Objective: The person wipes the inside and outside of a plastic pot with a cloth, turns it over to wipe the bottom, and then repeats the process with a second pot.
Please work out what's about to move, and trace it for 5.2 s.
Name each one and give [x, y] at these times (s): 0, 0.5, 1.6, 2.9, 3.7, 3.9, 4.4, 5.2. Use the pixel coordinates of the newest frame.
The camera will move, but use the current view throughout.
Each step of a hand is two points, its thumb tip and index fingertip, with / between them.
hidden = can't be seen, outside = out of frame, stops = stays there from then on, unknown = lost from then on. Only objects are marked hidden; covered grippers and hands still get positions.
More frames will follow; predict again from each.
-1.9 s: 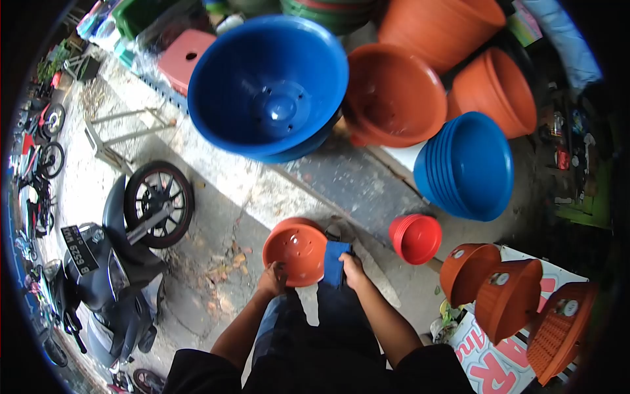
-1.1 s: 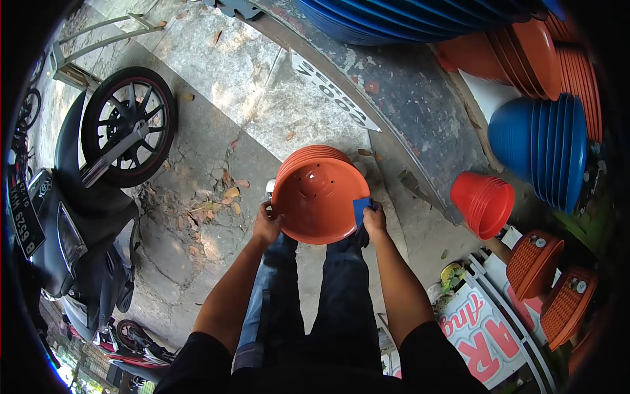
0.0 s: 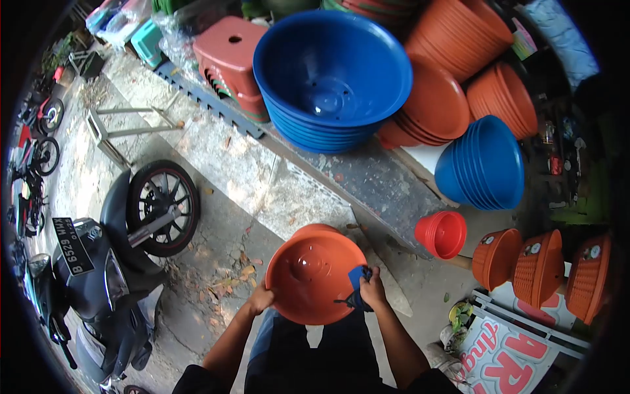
terracotta-colored plastic pot: [317, 278] [351, 296] [426, 290] [444, 303] [447, 307] [452, 303] [425, 312] [429, 306]
blue cloth: [358, 287] [448, 332] [406, 285] [459, 236] [477, 258] [429, 262] [425, 264] [384, 324]
left hand: [278, 288]/[280, 281] [282, 339]/[292, 315] [354, 349]/[354, 321] [362, 358]/[361, 321] [383, 358]/[380, 340] [388, 353]/[388, 336] [358, 353]/[348, 312] [365, 348]/[333, 312]
right hand: [362, 277]/[371, 270] [454, 334]/[458, 310] [370, 315]/[362, 278] [448, 255]/[457, 221] [514, 255]/[493, 225] [451, 259]/[421, 248] [416, 290]/[417, 260] [359, 343]/[349, 323]

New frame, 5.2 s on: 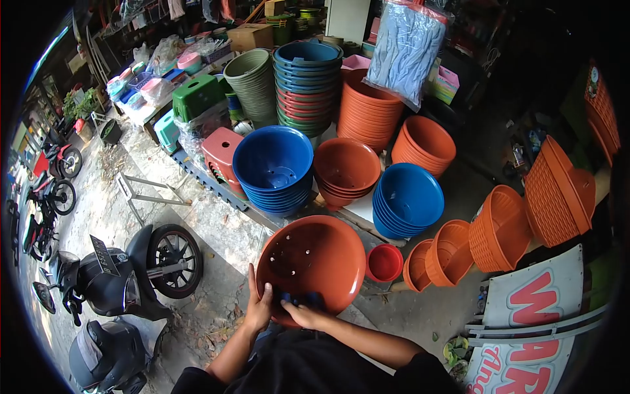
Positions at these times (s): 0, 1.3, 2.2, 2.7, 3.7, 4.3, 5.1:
terracotta-colored plastic pot: [311, 269] [310, 256] [312, 259] [317, 257] [312, 247] [320, 247] [312, 264]
blue cloth: [303, 300] [303, 306] [337, 303] [320, 310] [314, 299] [330, 303] [342, 300]
left hand: [270, 286]/[255, 265] [276, 295]/[258, 268] [265, 286]/[257, 255] [288, 300]/[294, 297] [288, 289]/[290, 289] [280, 289]/[285, 294] [262, 287]/[262, 276]
right hand: [281, 305]/[283, 301] [286, 331]/[288, 301] [330, 315]/[324, 305] [315, 317]/[310, 304] [307, 308]/[304, 296] [327, 311]/[320, 296] [342, 311]/[330, 297]

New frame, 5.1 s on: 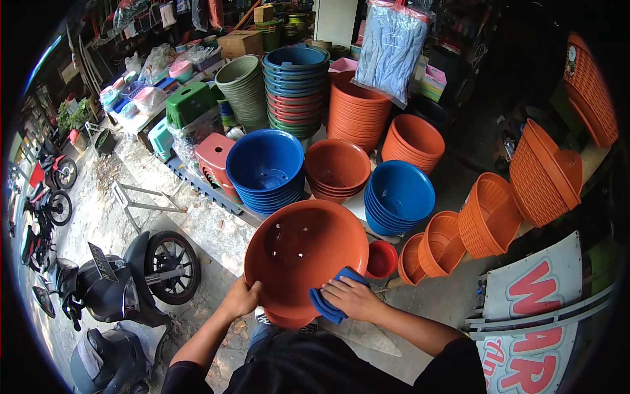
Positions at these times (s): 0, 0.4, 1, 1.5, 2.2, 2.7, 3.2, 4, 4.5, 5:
terracotta-colored plastic pot: [306, 259] [307, 241] [317, 263] [301, 270] [290, 269] [307, 281] [318, 285] [280, 230] [300, 275] [308, 287]
blue cloth: [337, 294] [328, 290] [351, 293] [346, 238] [341, 247] [301, 263] [322, 226] [320, 272] [338, 227] [321, 248]
left hand: [258, 283]/[258, 273] [296, 304]/[292, 280] [276, 302]/[276, 297] [259, 308]/[269, 304] [279, 299]/[277, 293] [262, 295]/[270, 312] [278, 302]/[278, 318] [224, 245]/[242, 238] [235, 270]/[255, 269] [282, 264]/[289, 281]
right hand: [337, 304]/[325, 291] [321, 299]/[316, 287] [354, 301]/[339, 297] [347, 243]/[336, 245] [333, 266]/[345, 231] [282, 291]/[280, 250] [315, 231]/[320, 235] [305, 291]/[326, 262] [349, 229]/[334, 235] [303, 271]/[303, 239]

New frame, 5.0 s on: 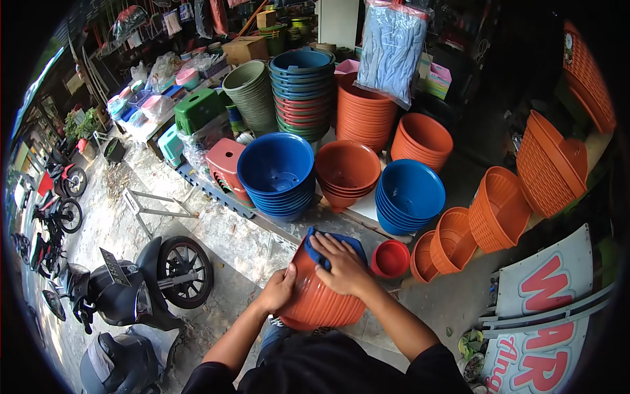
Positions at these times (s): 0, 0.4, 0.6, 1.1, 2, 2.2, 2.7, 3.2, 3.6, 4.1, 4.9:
terracotta-colored plastic pot: [321, 286] [306, 249] [305, 252] [312, 274] [301, 270] [302, 277] [280, 273] [274, 260] [321, 193] [354, 143] [347, 166]
blue cloth: [333, 247] [330, 279] [357, 267] [342, 227] [363, 273] [364, 253] [312, 270] [307, 266] [350, 210] [376, 167] [359, 188]
left hand: [295, 264]/[302, 280] [263, 249]/[284, 251] [253, 258]/[274, 257] [265, 284]/[269, 268] [245, 280]/[258, 273] [249, 286]/[257, 274] [241, 273]/[247, 265] [269, 280]/[267, 272] [316, 243]/[326, 235] [346, 172]/[355, 170] [339, 190]/[336, 191]
right hand: [316, 270]/[315, 238] [304, 302]/[318, 273] [341, 276]/[357, 251] [348, 231]/[341, 236] [352, 294]/[367, 260] [365, 262]/[369, 237] [310, 289]/[299, 265] [312, 263]/[308, 251] [326, 233]/[337, 201] [363, 180]/[373, 159] [350, 197]/[357, 183]

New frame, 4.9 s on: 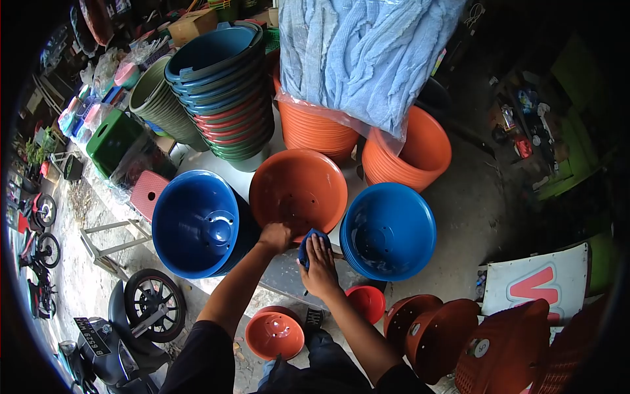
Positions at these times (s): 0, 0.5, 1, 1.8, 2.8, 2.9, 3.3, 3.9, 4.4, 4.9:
terracotta-colored plastic pot: [298, 195] [297, 197] [282, 212] stops
terracotta-colored plastic pot: [275, 335] [275, 335] [275, 335] [275, 335] [276, 337] [276, 340] [247, 351] [207, 344] stops
blue cloth: [312, 247] [311, 249] [319, 339] [296, 345] [293, 341] [292, 341] [262, 362] [213, 354] [171, 351] [186, 328]
left hand: [289, 238]/[285, 237] [294, 247]/[299, 233] [255, 359]/[252, 349] [245, 354]/[243, 349] [251, 347]/[249, 346] [250, 353]/[251, 351] [215, 372]/[214, 361] [186, 391]/[161, 370] outside/[179, 384] outside/[176, 382]
right hand: [299, 262]/[310, 239] [302, 264]/[311, 243] [319, 338]/[321, 336] [296, 341]/[309, 333] [297, 332]/[303, 331] [296, 334]/[302, 331] [269, 359]/[278, 352] [219, 357]/[222, 343] [167, 363]/[159, 341] [184, 346]/[171, 326]

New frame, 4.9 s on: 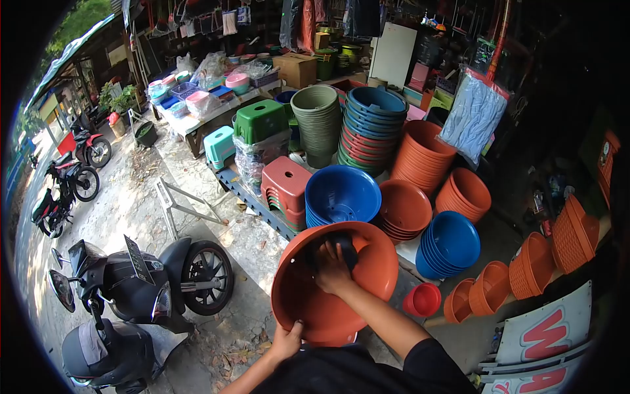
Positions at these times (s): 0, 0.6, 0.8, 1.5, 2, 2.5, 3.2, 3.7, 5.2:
terracotta-colored plastic pot: [334, 283] [325, 289] [323, 285] [328, 283] [326, 276] [318, 274] [326, 287] [309, 271] [265, 268]
blue cloth: [335, 252] [333, 255] [339, 263] [343, 252] [324, 277] [342, 252] [300, 279] [348, 292] [283, 311]
left hand: [298, 323]/[292, 306] [283, 319]/[269, 285] [283, 316]/[269, 281] [292, 318]/[275, 292] [286, 309]/[273, 280] [282, 307]/[270, 272] [285, 305]/[277, 286] [277, 300]/[264, 280] [257, 311]/[259, 305]
right hand: [318, 272]/[318, 250] [327, 266]/[324, 256] [325, 281]/[325, 262] [371, 256]/[356, 243] [310, 295]/[308, 278] [338, 271]/[335, 252] [328, 251]/[299, 252] [352, 304]/[346, 293] [279, 318]/[272, 309]

